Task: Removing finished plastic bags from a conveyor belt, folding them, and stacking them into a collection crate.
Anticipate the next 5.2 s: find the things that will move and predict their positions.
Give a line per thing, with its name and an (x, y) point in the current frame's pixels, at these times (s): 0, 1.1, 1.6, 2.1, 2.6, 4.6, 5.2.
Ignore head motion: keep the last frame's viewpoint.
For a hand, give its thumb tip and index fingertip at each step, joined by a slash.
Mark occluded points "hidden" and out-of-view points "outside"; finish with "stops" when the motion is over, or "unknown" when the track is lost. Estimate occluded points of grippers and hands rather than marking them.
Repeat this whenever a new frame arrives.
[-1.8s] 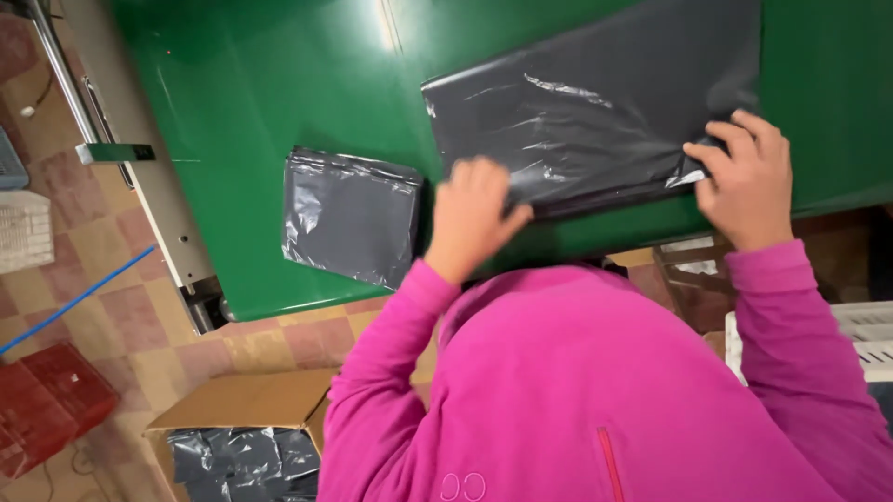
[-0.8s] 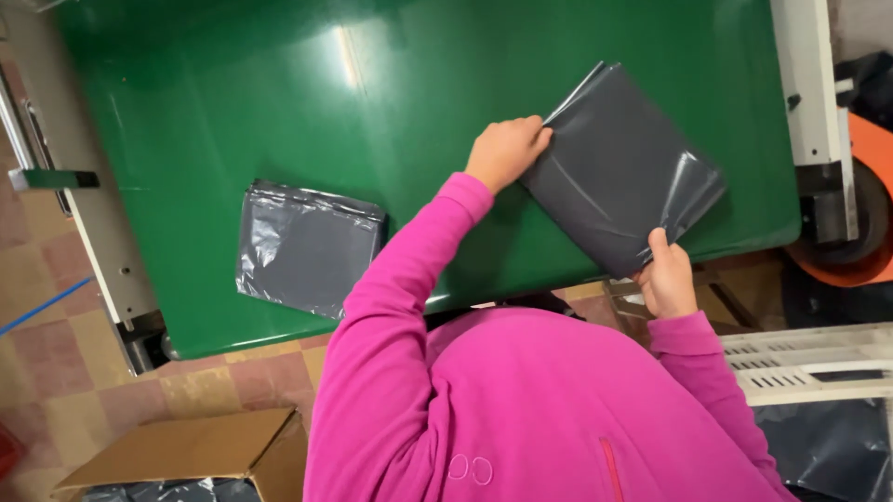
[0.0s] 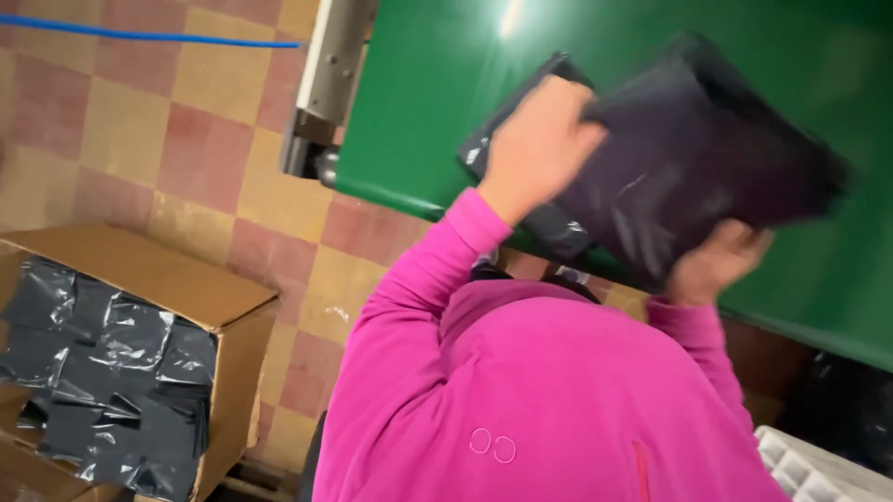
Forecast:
wide black plastic bag: (698, 160) (707, 314) outside outside outside hidden hidden
narrow black plastic bag: (537, 181) (652, 305) hidden hidden hidden hidden hidden
narrow black plastic bag: hidden hidden outside outside hidden (522, 76) (529, 49)
wide black plastic bag: hidden hidden outside outside hidden (820, 167) (773, 142)
left hand: (611, 143)/(601, 110) (669, 310)/(727, 309) outside outside outside/(776, 493) (476, 57)/(489, 40) (376, 131)/(349, 121)
right hand: (748, 224)/(770, 202) (700, 330)/(772, 291) outside outside outside outside (593, 198)/(598, 206)

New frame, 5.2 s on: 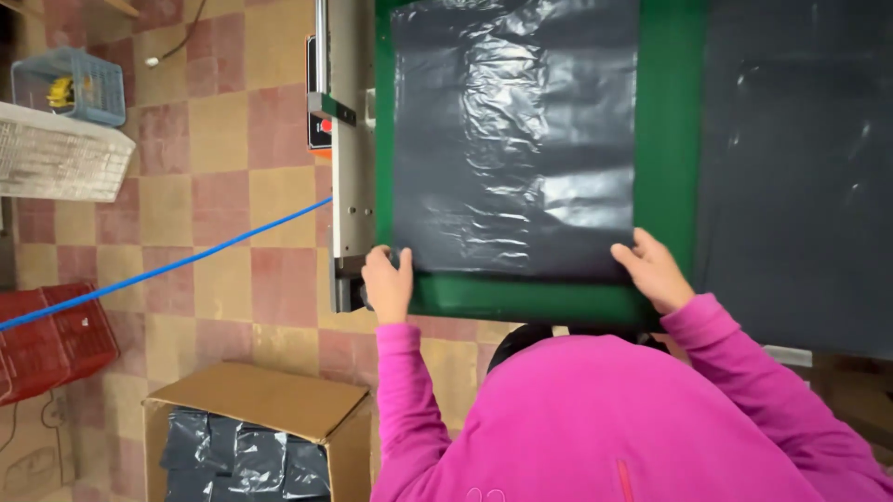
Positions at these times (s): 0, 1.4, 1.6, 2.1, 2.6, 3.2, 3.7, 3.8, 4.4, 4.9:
narrow black plastic bag: (513, 139) (517, 214) (526, 224) (523, 227) (557, 264) (600, 242) (591, 208) stops
wide black plastic bag: (798, 174) (798, 174) (798, 174) (798, 174) (798, 174) (798, 174) outside outside (890, 115) (887, 121)
left hand: (406, 249)/(383, 247) (380, 135)/(438, 139) (396, 160)/(420, 160) (436, 301)/(433, 274) (512, 243)/(509, 262) (566, 202)/(557, 169) (778, 97)/(799, 38) (771, 103)/(785, 59) outside outside/(861, 37)
right hand: (616, 247)/(625, 251) (616, 182)/(612, 180) (608, 270)/(602, 269) (577, 304)/(570, 275) (548, 338)/(539, 322) (781, 281)/(772, 263) outside outside outside outside

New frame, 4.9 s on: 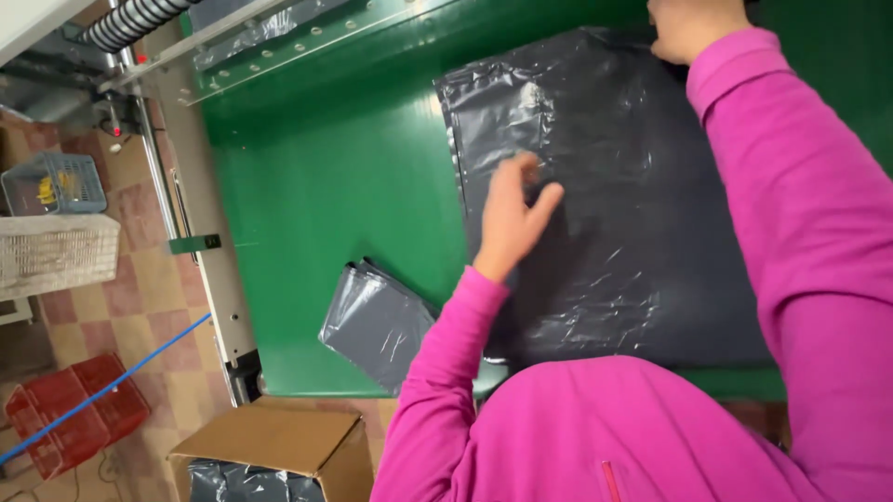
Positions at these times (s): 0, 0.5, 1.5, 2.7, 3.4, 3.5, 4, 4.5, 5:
narrow black plastic bag: (377, 325) (377, 325) (377, 325) (377, 325) (409, 349) (386, 369) outside hidden hidden
wide black plastic bag: (607, 202) (615, 277) (660, 316) (404, 339) (399, 335) (379, 363) outside outside outside
left hand: (557, 189)/(532, 159) (433, 213)/(466, 202) (637, 276)/(615, 306) (323, 352)/(313, 345) (370, 296)/(349, 279) (358, 321)/(342, 308) outside outside outside
right hand: (656, 61)/(661, 33) (693, 353)/(682, 350) (647, 404)/(632, 390) (482, 353)/(488, 331) (429, 362)/(461, 343) (415, 378)/(436, 350) outside outside outside

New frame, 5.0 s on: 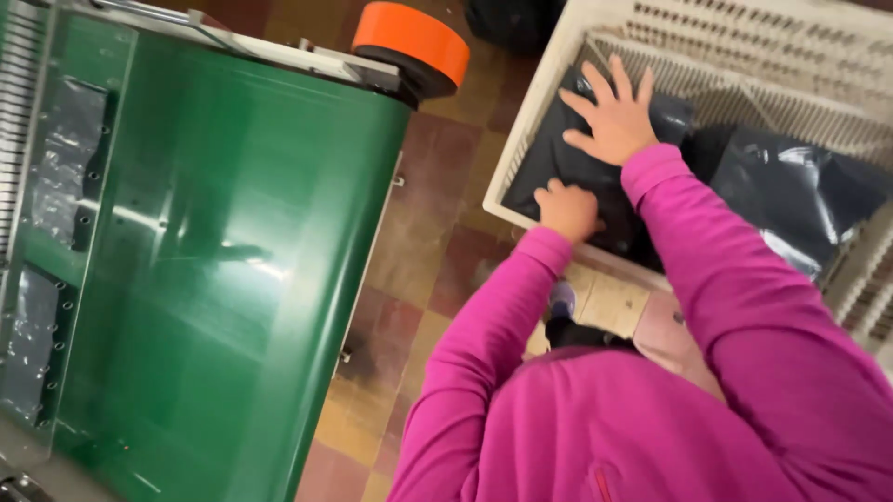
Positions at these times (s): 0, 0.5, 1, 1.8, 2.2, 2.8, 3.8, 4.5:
wide black plastic bag: (593, 160) (564, 178) hidden hidden hidden hidden hidden hidden
narrow black plastic bag: (31, 343) (31, 343) (31, 343) outside outside (12, 498) (155, 435) (138, 501)
wide black plastic bag: (67, 160) hidden hidden (296, 247) (251, 248) (296, 270) stops
left hand: (602, 224)/(583, 206) (527, 313)/(520, 300) (331, 457)/(338, 453) outside/(310, 488) outside outside (165, 427)/(149, 426) outside/(173, 484)
right hand: (567, 136)/(565, 93) (517, 161)/(521, 139) (359, 295)/(363, 287) (363, 281)/(363, 269) (213, 199)/(216, 221) (242, 378)/(250, 381) (134, 329)/(149, 318) (229, 394)/(220, 403)

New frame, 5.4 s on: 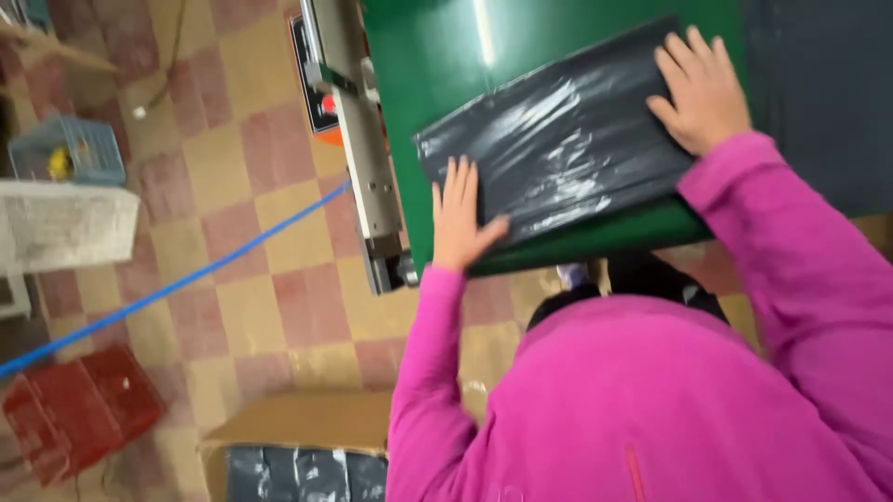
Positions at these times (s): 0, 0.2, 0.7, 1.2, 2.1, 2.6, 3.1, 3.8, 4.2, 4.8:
narrow black plastic bag: (558, 137) (565, 134) (607, 184) (629, 158) (616, 136) stops
wide black plastic bag: (823, 98) (823, 98) (823, 98) (823, 98) (879, 33) (855, 6) (871, 3) outside outside outside
left hand: (508, 219)/(470, 164) (486, 262)/(479, 237) (554, 194)/(549, 204) (548, 146)/(525, 155) outside outside outside (762, 2)/(708, 24) (852, 179)/(864, 146) outside
right hand: (652, 103)/(666, 61) (633, 219)/(629, 166) (620, 270)/(597, 248) (693, 203)/(660, 215) outside outside outside outside outside outside

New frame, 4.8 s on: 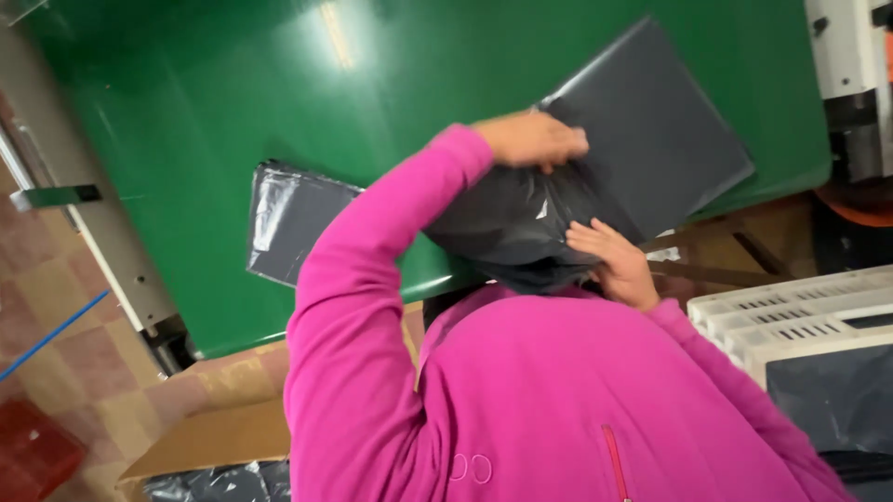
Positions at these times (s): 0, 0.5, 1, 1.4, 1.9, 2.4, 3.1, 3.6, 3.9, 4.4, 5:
narrow black plastic bag: (296, 220) (296, 220) (296, 220) (296, 220) (296, 220) (362, 366) hidden hidden hidden hidden hidden
wide black plastic bag: (600, 167) (644, 133) (571, 247) (328, 221) (326, 223) (374, 340) outside outside hidden hidden hidden
narrow black plastic bag: hidden hidden hidden hidden hidden (64, 274) (64, 274) (64, 274) (64, 274) (162, 395) (121, 272)
wide black plastic bag: hidden hidden hidden hidden hidden (309, 107) hidden hidden hidden (509, 194) (448, 106)
left hand: (577, 144)/(556, 172) (586, 92)/(559, 75) (436, 263)/(421, 242) (262, 211)/(244, 213) (284, 210)/(239, 193) (349, 369)/(342, 359) outside (561, 387)/(563, 373) (402, 334)/(409, 328) (279, 346)/(294, 332) (33, 260)/(49, 234)
right hand: (603, 260)/(577, 239) (657, 224)/(656, 216) (602, 229)/(600, 198) (356, 258)/(369, 232) (322, 294)/(313, 257) (399, 359)/(408, 313) outside outside (603, 368)/(595, 331) (542, 280)/(534, 254) (489, 91)/(438, 104)

